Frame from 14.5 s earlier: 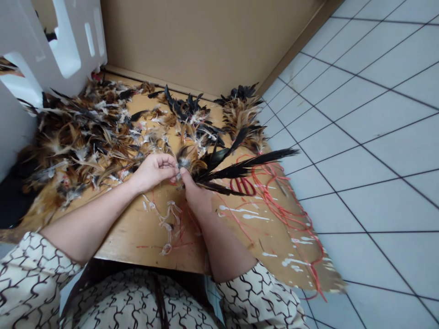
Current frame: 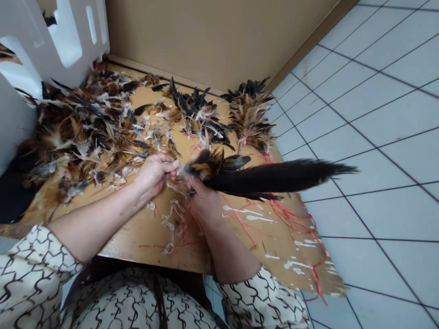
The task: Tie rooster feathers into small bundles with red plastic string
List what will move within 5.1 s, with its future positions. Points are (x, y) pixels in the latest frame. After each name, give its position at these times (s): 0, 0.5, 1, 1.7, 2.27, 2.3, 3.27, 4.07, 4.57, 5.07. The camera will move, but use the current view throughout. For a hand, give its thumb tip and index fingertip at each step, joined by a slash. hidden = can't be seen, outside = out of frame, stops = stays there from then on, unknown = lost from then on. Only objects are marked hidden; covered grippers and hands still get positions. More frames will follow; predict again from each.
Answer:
bunch of black and brown rooster feathers: (235, 177) (232, 171) (223, 165) (230, 166) (229, 164) (229, 165) (235, 167) (233, 170) (244, 168) (240, 168)
left hand: (186, 161)/(174, 164) (193, 165)/(184, 169) (192, 177)/(186, 178) (191, 180)/(188, 177) (186, 179)/(189, 185) (185, 180)/(189, 186) (186, 179)/(187, 180) (183, 183)/(186, 182) (193, 182)/(191, 182) (191, 178)/(189, 180)

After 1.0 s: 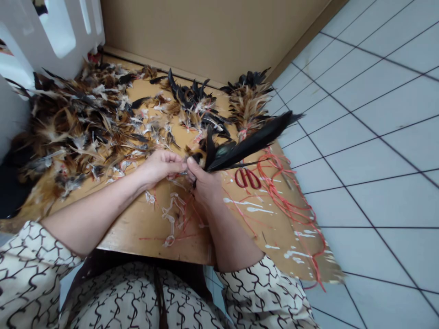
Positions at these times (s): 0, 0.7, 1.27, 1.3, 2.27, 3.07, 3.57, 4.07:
bunch of black and brown rooster feathers: (224, 155) (231, 156) (230, 154) (231, 154) (237, 157) (235, 160) (246, 157) (242, 157)
left hand: (193, 168)/(186, 170) (191, 171)/(188, 168) (186, 171)/(189, 177) (186, 171)/(190, 178) (187, 171)/(187, 172) (183, 174)/(186, 173) (194, 173)/(191, 173) (191, 169)/(190, 172)
right hand: (186, 155)/(196, 167) (191, 155)/(200, 165) (190, 154)/(199, 169) (190, 154)/(199, 169) (190, 157)/(197, 167) (189, 162)/(192, 170) (199, 153)/(203, 165) unknown

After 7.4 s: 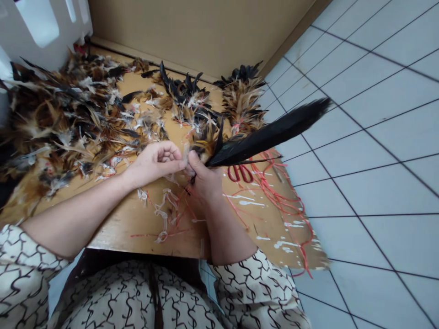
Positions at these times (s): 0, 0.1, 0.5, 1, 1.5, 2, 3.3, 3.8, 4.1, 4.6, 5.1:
bunch of black and brown rooster feathers: (233, 151) (232, 150) (227, 149) (222, 149) (219, 146) (224, 149) (215, 151) (196, 149) (219, 149) (211, 151) (225, 152)
left hand: (191, 167)/(180, 167) (190, 166)/(181, 165) (182, 161)/(179, 164) (181, 161)/(177, 160) (181, 158)/(175, 157) (173, 151)/(168, 154) (161, 159)/(159, 156) (162, 155)/(158, 153) (163, 160)/(156, 156) (182, 155)/(168, 153) (182, 167)/(176, 160)

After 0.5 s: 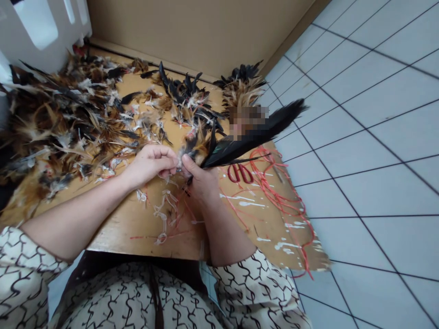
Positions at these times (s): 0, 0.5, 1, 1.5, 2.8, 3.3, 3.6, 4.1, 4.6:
bunch of black and brown rooster feathers: (225, 151) (220, 150) (217, 148) (223, 151) (214, 153) (195, 151) (217, 151) (210, 152) (223, 154)
left hand: (181, 163)/(177, 166) (180, 163)/(176, 162) (179, 160)/(173, 159) (171, 152)/(166, 156) (160, 161)/(157, 158) (160, 157)/(157, 155) (161, 161)/(155, 158) (180, 157)/(166, 155) (181, 168)/(175, 162)
right hand: (182, 154)/(185, 159) (180, 155)/(183, 162) (181, 159)/(186, 170) (182, 151)/(178, 156) (173, 156)/(176, 153) (168, 164)/(174, 155) unknown

